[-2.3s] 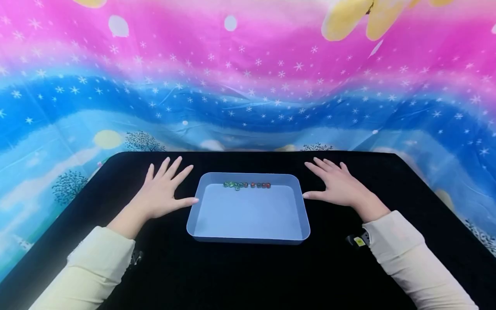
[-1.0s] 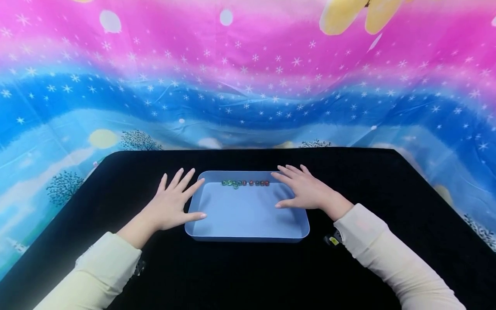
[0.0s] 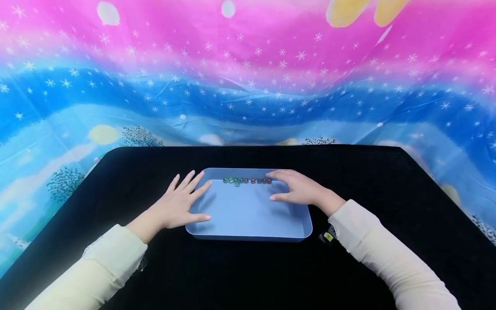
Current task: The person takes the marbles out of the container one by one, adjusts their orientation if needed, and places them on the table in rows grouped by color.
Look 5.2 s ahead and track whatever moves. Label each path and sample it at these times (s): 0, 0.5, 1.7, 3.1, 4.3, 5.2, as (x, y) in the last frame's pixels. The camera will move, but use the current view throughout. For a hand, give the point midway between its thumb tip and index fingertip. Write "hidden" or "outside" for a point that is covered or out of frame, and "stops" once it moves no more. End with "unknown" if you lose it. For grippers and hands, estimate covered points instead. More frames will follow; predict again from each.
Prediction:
red-swirled glass marble: (269, 181) (269, 181) (270, 181) (274, 185) (279, 182) (293, 177)

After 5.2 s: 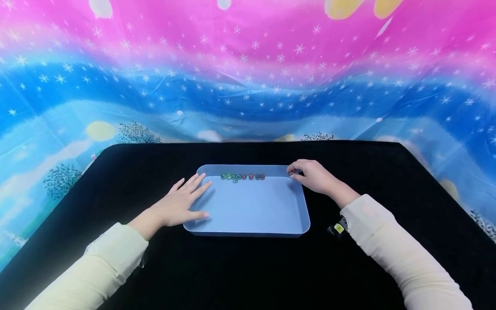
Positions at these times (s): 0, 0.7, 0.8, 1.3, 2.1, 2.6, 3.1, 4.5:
red-swirled glass marble: (291, 173) (300, 173) (301, 174) (309, 176) (313, 180) (313, 185) stops
right hand: (291, 175) (302, 174) (303, 174) (311, 177) (316, 181) (317, 186) (316, 186) (306, 172)

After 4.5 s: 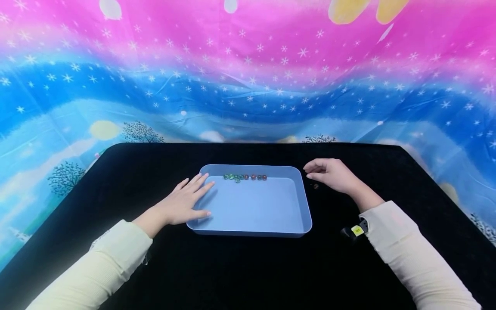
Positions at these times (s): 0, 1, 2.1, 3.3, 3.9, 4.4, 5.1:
right hand: (309, 173) (291, 169) (278, 166) (268, 168) (267, 175) (266, 177) (266, 179)

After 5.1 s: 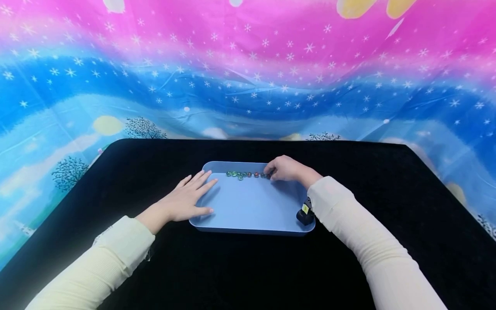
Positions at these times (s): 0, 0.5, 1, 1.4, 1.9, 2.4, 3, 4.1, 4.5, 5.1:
red-swirled glass marble: (268, 176) (269, 179) (269, 179) (270, 172) (271, 164) (284, 162) (302, 165) (323, 177) (331, 180) (337, 183)
right hand: (270, 177) (272, 180) (272, 180) (272, 173) (274, 165) (286, 163) (305, 165) (326, 176) (334, 180) (341, 183)

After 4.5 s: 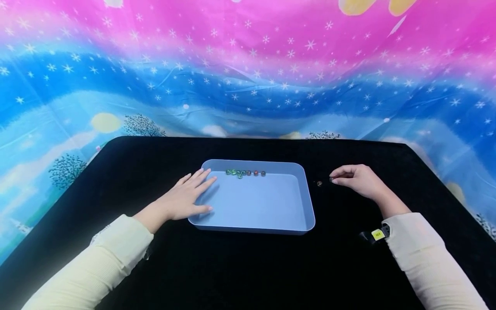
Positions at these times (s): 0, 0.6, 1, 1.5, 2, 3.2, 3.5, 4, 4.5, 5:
right hand: (334, 179) (341, 181) (339, 182) (339, 184) (340, 181) (322, 174) (312, 174) (297, 174) (288, 171) (280, 168)

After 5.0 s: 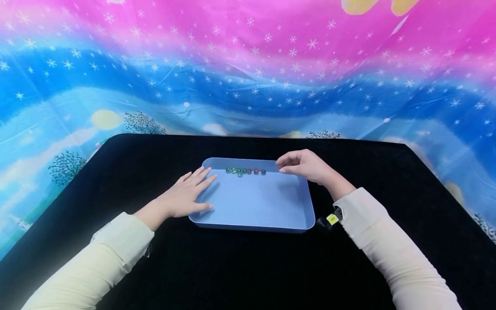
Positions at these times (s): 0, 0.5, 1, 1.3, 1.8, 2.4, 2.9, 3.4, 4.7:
right hand: (281, 167) (279, 164) (276, 159) (273, 157) (268, 166) (266, 172) (264, 174) (267, 175) (268, 172)

